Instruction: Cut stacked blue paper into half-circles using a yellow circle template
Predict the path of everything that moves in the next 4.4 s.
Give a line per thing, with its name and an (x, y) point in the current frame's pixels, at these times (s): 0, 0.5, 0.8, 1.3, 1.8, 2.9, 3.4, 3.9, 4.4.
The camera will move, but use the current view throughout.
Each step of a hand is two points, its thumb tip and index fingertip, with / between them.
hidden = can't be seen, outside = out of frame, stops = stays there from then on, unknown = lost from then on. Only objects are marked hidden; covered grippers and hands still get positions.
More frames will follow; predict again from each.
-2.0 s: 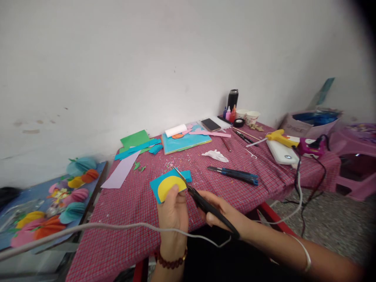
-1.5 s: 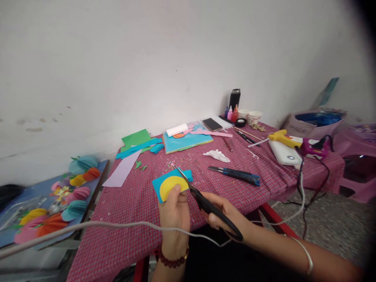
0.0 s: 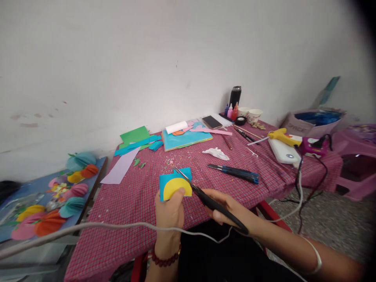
black scissors: (210, 203) (211, 203) (215, 204) (221, 204) (230, 206) (237, 204) (243, 204) stops
yellow paper template: (177, 187) (176, 186) (177, 186) (181, 186) (185, 190) (194, 190) (207, 197) (208, 198) (208, 201)
blue paper stack: (167, 179) (167, 177) (169, 176) (174, 175) (178, 176) (189, 177) (204, 184) stops
left hand: (183, 187)/(178, 187) (183, 186)/(178, 186) (185, 186)/(180, 185) (189, 188)/(185, 180) (192, 192)/(189, 186) (201, 196)/(197, 185) (214, 206)/(212, 195) (213, 207)/(211, 198) (212, 210)/(212, 203)
right hand: (213, 217)/(196, 196) (214, 218)/(198, 197) (217, 219)/(201, 199) (223, 219)/(207, 201) (234, 223)/(213, 203) (247, 219)/(223, 208) (244, 216)/(222, 202) (244, 219)/(223, 203) (246, 220)/(224, 203)

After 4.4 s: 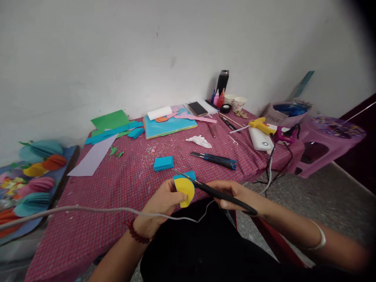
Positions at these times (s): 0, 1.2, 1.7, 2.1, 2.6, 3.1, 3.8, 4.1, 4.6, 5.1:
black scissors: (216, 193) (225, 193) (225, 192) (225, 191) (225, 190) (215, 144) stops
yellow paper template: (186, 190) (186, 199) (187, 203) (187, 203) (187, 203) (167, 182) (143, 156) (149, 159) stops
blue paper stack: (182, 176) (186, 184) (187, 187) (188, 187) (177, 185) (166, 182) (140, 155) (144, 158) (148, 166) (145, 159)
left hand: (189, 199)/(189, 192) (184, 210)/(193, 203) (183, 214)/(191, 210) (184, 215)/(191, 211) (184, 212)/(191, 208) (154, 181)/(161, 184) (149, 161)/(148, 159) (147, 160)/(149, 156) (146, 160)/(149, 158) (150, 163)/(150, 160)
right hand: (220, 206)/(201, 191) (229, 207)/(210, 194) unknown

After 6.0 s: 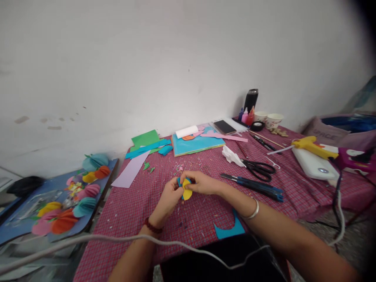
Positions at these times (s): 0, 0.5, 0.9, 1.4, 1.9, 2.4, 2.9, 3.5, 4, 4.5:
yellow paper template: (187, 190) (197, 157) (199, 159) (197, 163) (195, 168) (194, 167) (189, 175) (187, 173) (183, 178) (184, 188)
blue paper stack: (180, 183) (170, 178) (170, 177) (165, 180) (158, 181) stops
blue paper stack: (192, 183) (192, 183) (192, 183) (192, 183) (194, 182) (189, 176) (184, 169) (187, 168) (185, 171) (188, 181)
left hand: (185, 189)/(186, 184) (171, 180)/(170, 178) (169, 180)/(167, 172) (174, 181)/(176, 177) (191, 186)/(192, 184) (183, 179)/(188, 176) (179, 173)/(180, 171) (184, 176)/(186, 181) (182, 177)/(181, 179) (182, 187)/(180, 188)
right hand: (187, 187)/(181, 184) (198, 158)/(198, 154) (198, 158)/(199, 156) (196, 166)/(196, 163) (194, 169)/(194, 169) (194, 166)/(196, 166) (187, 172)/(191, 172) (188, 172)/(191, 175) (185, 177)/(189, 178) (185, 186)/(186, 185)

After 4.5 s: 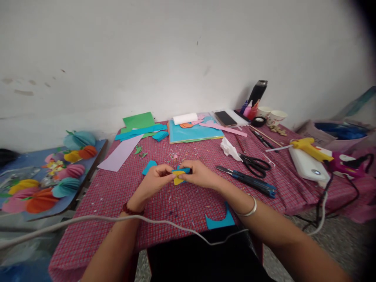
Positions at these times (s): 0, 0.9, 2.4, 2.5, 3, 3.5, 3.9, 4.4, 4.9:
yellow paper template: (178, 177) (178, 182) (177, 185) (177, 187) (178, 187) (181, 169) (180, 169) (178, 166) (179, 170)
blue paper stack: (183, 170) (179, 179) (177, 182) (177, 183) (177, 183) (179, 160) stops
left hand: (176, 175)/(173, 177) (178, 186)/(179, 190) (171, 186)/(173, 188) (171, 188)/(175, 188) (174, 186)/(174, 189) (161, 164)/(166, 172) (185, 181)/(182, 182) (185, 175)/(182, 183) (184, 178)/(179, 185)
right hand: (179, 176)/(180, 174) (181, 185)/(181, 184) (184, 186)/(184, 186) (185, 187)/(184, 187) (182, 189)/(183, 186) (182, 169)/(180, 168) (180, 170)/(180, 169) (180, 167)/(180, 167) (181, 166)/(183, 163)

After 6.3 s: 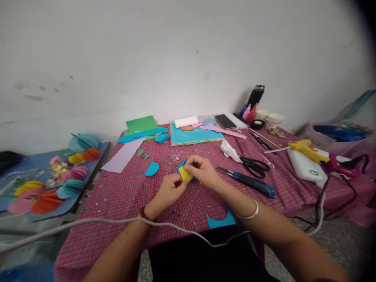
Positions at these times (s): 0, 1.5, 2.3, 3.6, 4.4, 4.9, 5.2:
black scissors: (252, 165) (252, 165) (249, 163) (226, 217) (225, 217) (228, 219) (231, 218)
yellow paper template: (186, 174) (180, 177) (158, 160) (183, 182) stops
blue paper stack: (183, 167) (179, 170) (158, 154) (174, 172) stops
left hand: (188, 181)/(180, 189) (186, 182)/(183, 182) (163, 165)/(161, 163) (191, 185)/(184, 181) stops
right hand: (184, 167)/(187, 169) (180, 179)/(182, 178) (257, 169)/(249, 159) (229, 234)/(202, 196) (228, 229)/(204, 197) (227, 228)/(206, 198) (230, 231)/(210, 202)

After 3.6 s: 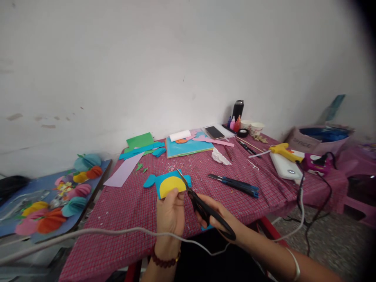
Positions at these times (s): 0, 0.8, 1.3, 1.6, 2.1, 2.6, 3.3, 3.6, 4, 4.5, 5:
black scissors: (204, 209) (204, 209) (206, 210) (208, 209) (213, 210) (223, 212) (227, 212) (229, 212) (232, 213) (240, 219) (240, 219)
yellow paper template: (172, 186) (173, 186) (173, 187) (173, 187) (174, 187) (178, 187) (190, 193) (191, 193) (192, 195) (193, 204) (195, 206)
blue paper stack: (165, 178) (165, 179) (165, 179) (166, 178) (168, 177) (173, 174) (183, 180) (185, 180) (187, 183) (189, 189) (192, 189)
left hand: (179, 187)/(174, 185) (179, 188)/(174, 186) (179, 188)/(173, 187) (179, 189)/(173, 186) (181, 189)/(176, 186) (185, 191)/(180, 185) (195, 198)/(192, 192) (196, 199)/(194, 192) (197, 201)/(197, 194) (194, 211)/(197, 202) (198, 213)/(202, 205)
right hand: (209, 223)/(191, 198) (208, 220)/(192, 198) (207, 219)/(193, 199) (210, 221)/(197, 202) (215, 221)/(201, 203) (228, 228)/(211, 206) (234, 227)/(211, 205) (233, 227)/(213, 204) (235, 227)/(214, 206) (243, 235)/(219, 212) (253, 238)/(221, 213)

